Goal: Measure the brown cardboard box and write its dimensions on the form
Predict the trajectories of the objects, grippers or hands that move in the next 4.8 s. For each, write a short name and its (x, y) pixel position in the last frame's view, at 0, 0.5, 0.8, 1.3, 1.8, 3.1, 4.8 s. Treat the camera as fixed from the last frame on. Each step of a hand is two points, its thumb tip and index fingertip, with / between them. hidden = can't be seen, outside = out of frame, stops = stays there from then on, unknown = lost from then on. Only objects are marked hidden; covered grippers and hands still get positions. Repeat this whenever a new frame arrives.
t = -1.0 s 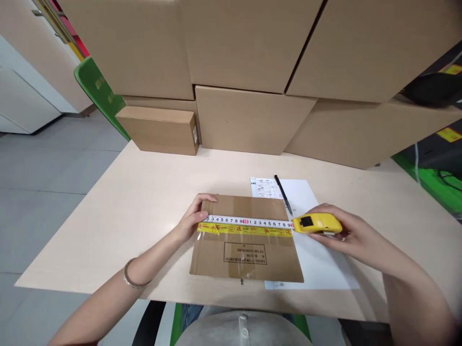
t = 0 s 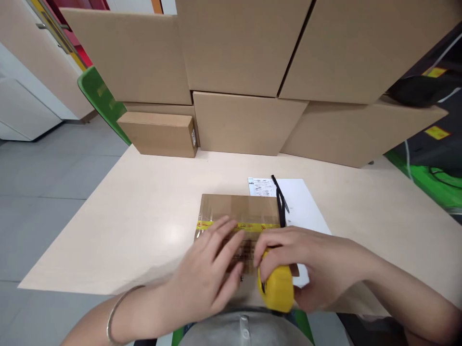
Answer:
brown cardboard box with yellow tape: (242, 229) (246, 233) (246, 233) (247, 231) hidden (267, 228) (252, 234)
yellow tape measure: (276, 284) (260, 199) (255, 179) (278, 280) (316, 214) hidden (248, 230)
left hand: (236, 261)/(243, 233) (256, 309)/(279, 271) (256, 305)/(280, 270) (236, 286)/(246, 247) unknown
right hand: (292, 289)/(264, 282) (268, 203)/(244, 194) (258, 181)/(242, 172) (285, 286)/(272, 274) (314, 223)/(312, 213) unknown

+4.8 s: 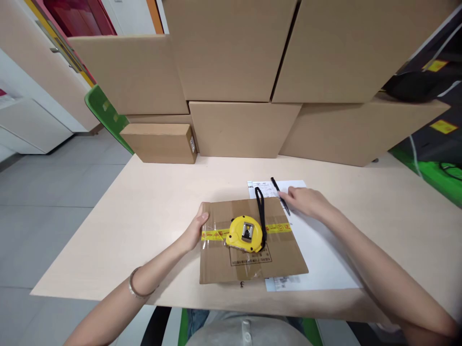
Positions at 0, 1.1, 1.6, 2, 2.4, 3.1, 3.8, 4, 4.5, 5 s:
black pen: (280, 195) (310, 190) (310, 191) (310, 191) (309, 190) (316, 199) (313, 197) (285, 188) (274, 193) (274, 193)
left hand: (208, 209)/(217, 208) (207, 211)/(215, 211) (207, 211)/(216, 212) (207, 211)/(217, 211) (207, 210)/(215, 212) (208, 208)/(215, 209) (207, 209)/(214, 210) (207, 209)/(215, 209) (205, 213)/(209, 196) (204, 210)/(218, 207)
right hand: (281, 190)/(291, 199) (277, 189)/(279, 193) (277, 190)/(280, 193) (277, 190)/(278, 192) (278, 191)/(277, 189) (281, 191)/(282, 189) (276, 198)/(277, 195) (277, 202)/(280, 201) (275, 212)/(269, 196) (244, 240)/(245, 208)

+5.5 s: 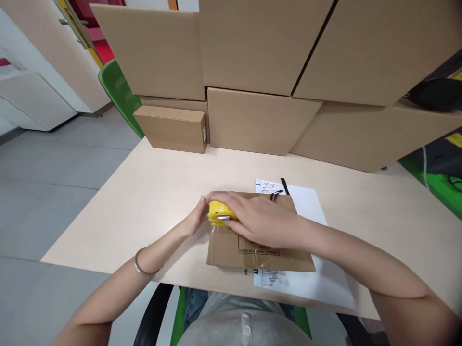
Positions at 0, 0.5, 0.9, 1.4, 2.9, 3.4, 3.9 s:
brown cardboard box with yellow tape: (257, 234) (256, 229) (258, 229) (259, 232) (260, 229) (266, 218) (270, 210)
yellow tape measure: (222, 211) (325, 219) (282, 212) (252, 228) (295, 275) (313, 219) (357, 197)
left hand: (205, 194)/(225, 199) (222, 210)/(230, 198) (220, 209)/(229, 198) (209, 201)/(231, 194) (244, 287)/(241, 240) unknown
right hand: (225, 220)/(208, 201) (322, 227)/(312, 211) (283, 224)/(270, 209) (257, 234)/(242, 237) (302, 273)/(287, 274) (315, 218)/(304, 219) (338, 211)/(347, 180)

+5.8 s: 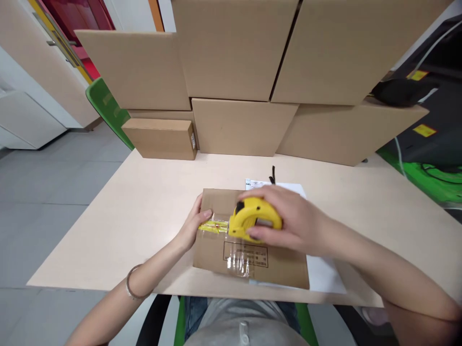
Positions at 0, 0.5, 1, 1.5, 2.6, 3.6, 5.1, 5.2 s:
brown cardboard box with yellow tape: hidden (244, 227) (246, 227) (250, 231) (254, 229) (252, 227) (253, 228) (251, 232)
yellow tape measure: (255, 219) (258, 232) (258, 232) (258, 232) (258, 232) (236, 215) (256, 213) (229, 216)
black pen: (274, 176) (274, 176) (300, 173) (311, 181) (294, 176) (273, 178) stops
right hand: (246, 227)/(241, 202) (276, 186)/(275, 195) (284, 188)/(283, 184) (280, 189)/(292, 193) (284, 183)/(295, 196) (228, 239)/(222, 206) (257, 226)/(250, 214) (234, 224)/(221, 214)

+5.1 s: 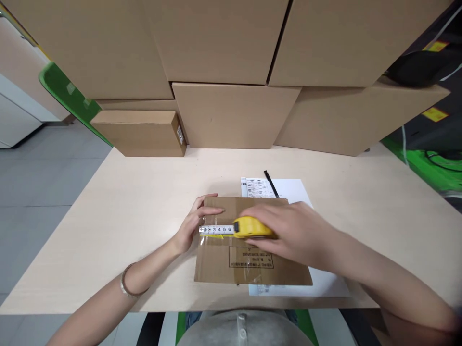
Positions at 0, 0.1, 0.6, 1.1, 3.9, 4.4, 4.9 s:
brown cardboard box with yellow tape: (250, 239) (248, 245) (248, 242) (251, 242) (269, 241) (266, 242) (244, 259)
yellow tape measure: (253, 228) (221, 233) (286, 294) (273, 212) hidden (274, 223) (276, 219)
left hand: (198, 217)/(220, 212) (187, 213)/(220, 214) (232, 275)/(249, 235) (255, 331)/(281, 299) (213, 283)/(212, 233) (213, 283)/(192, 206) (184, 229)/(201, 204)
right hand: (254, 239)/(246, 225) (228, 239)/(212, 228) (297, 292)/(273, 291) (284, 212)/(263, 218) unknown

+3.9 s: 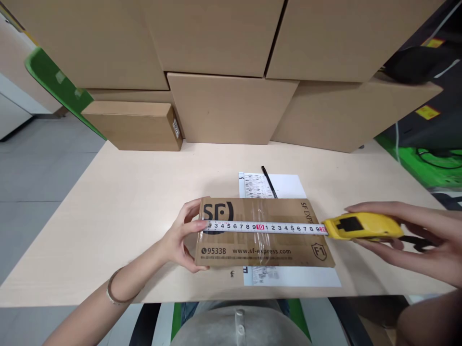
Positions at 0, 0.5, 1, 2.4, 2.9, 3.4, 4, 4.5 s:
brown cardboard box with yellow tape: (262, 233) (259, 234) (237, 250) (242, 244) stops
yellow tape measure: hidden (266, 215) (267, 209) (251, 253) (251, 253) (251, 253) (251, 253) (231, 234)
black pen: (269, 183) (269, 183) hidden (297, 168) (303, 176) (303, 175) (269, 179) (269, 179)
left hand: (206, 274)/(205, 225) (207, 274)/(185, 199) (177, 221)/(196, 197) (200, 206)/(208, 203) (200, 206)/(209, 204) (201, 207)/(210, 203) (197, 209)/(210, 204) (183, 210)/(210, 204)

